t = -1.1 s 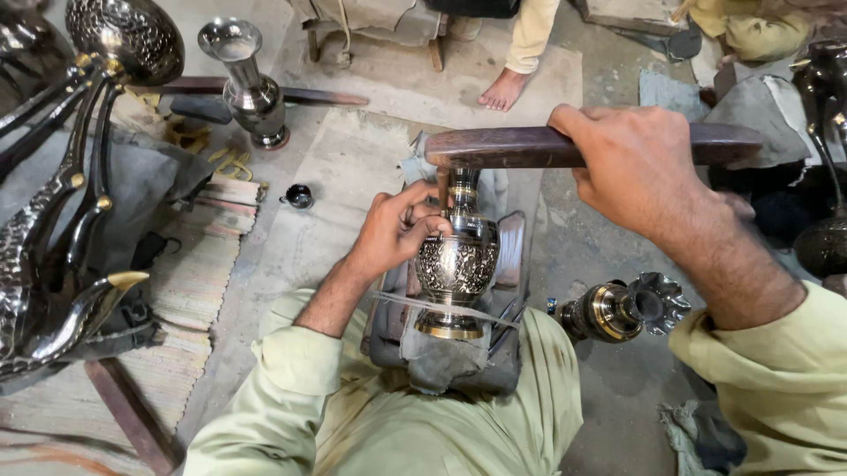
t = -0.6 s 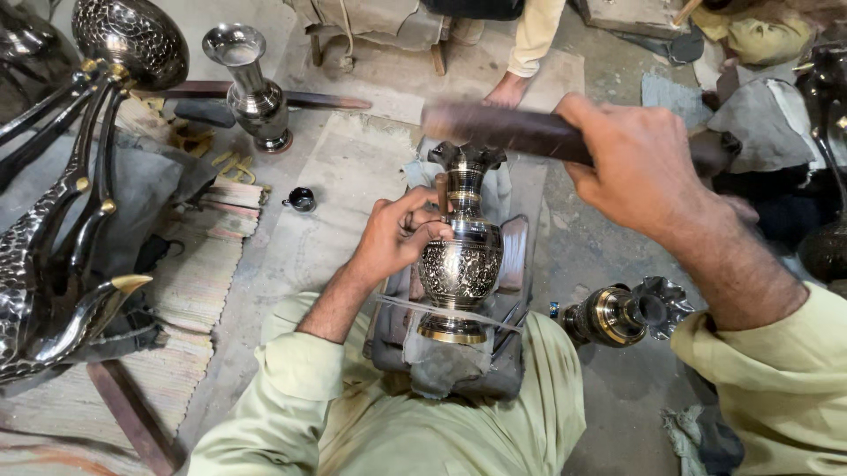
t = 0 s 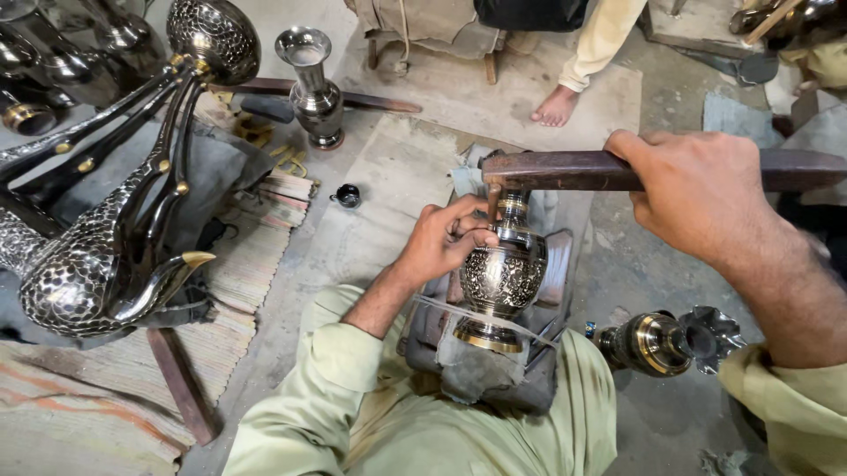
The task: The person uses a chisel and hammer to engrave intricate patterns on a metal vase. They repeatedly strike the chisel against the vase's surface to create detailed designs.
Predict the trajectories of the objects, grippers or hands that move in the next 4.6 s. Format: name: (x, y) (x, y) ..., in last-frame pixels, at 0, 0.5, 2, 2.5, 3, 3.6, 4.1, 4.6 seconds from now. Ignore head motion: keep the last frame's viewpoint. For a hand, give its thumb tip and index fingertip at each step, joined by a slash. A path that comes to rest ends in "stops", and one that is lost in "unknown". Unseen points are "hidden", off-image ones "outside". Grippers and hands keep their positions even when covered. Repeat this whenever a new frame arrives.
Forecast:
dark wooden striking stick: (664, 171) (635, 211) (685, 193) (680, 194) (686, 179) (676, 182) (670, 181) (666, 164)
small brown chisel: (492, 212) (469, 205) (543, 202) (539, 198) (533, 200) (534, 198) (527, 196) (520, 193)
left hand: (482, 234)/(493, 207) (475, 230)/(478, 206) (536, 230)/(539, 201) (530, 228)/(533, 205) (528, 227)/(535, 204) (526, 227)/(531, 207) (519, 224)/(527, 202) (511, 220)/(522, 201)
right hand: (645, 188)/(623, 152) (608, 230)/(628, 208) (655, 209)/(659, 175) (656, 207)/(662, 174) (649, 190)/(674, 167) (657, 197)/(655, 162) (663, 200)/(647, 155) (653, 183)/(639, 138)

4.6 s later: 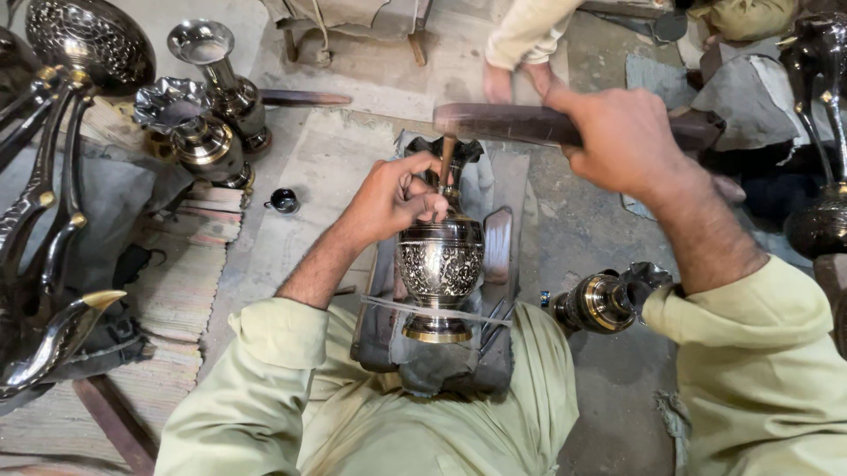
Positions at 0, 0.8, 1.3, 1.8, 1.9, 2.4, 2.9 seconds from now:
dark wooden striking stick: (577, 127) (573, 112) (565, 118) (558, 111) (553, 120) (559, 112) (543, 101)
small brown chisel: (443, 175) (434, 175) (431, 175) (426, 179) stops
left hand: (439, 203)/(447, 182) (434, 201)/(441, 181) (432, 204)/(437, 183) (428, 203)/(433, 184) stops
right hand: (569, 147)/(549, 103) (548, 130)/(546, 97) (552, 137)/(538, 104) (520, 128)/(529, 92) (534, 144)/(531, 113) (545, 136)/(527, 97) (526, 121)/(524, 90)

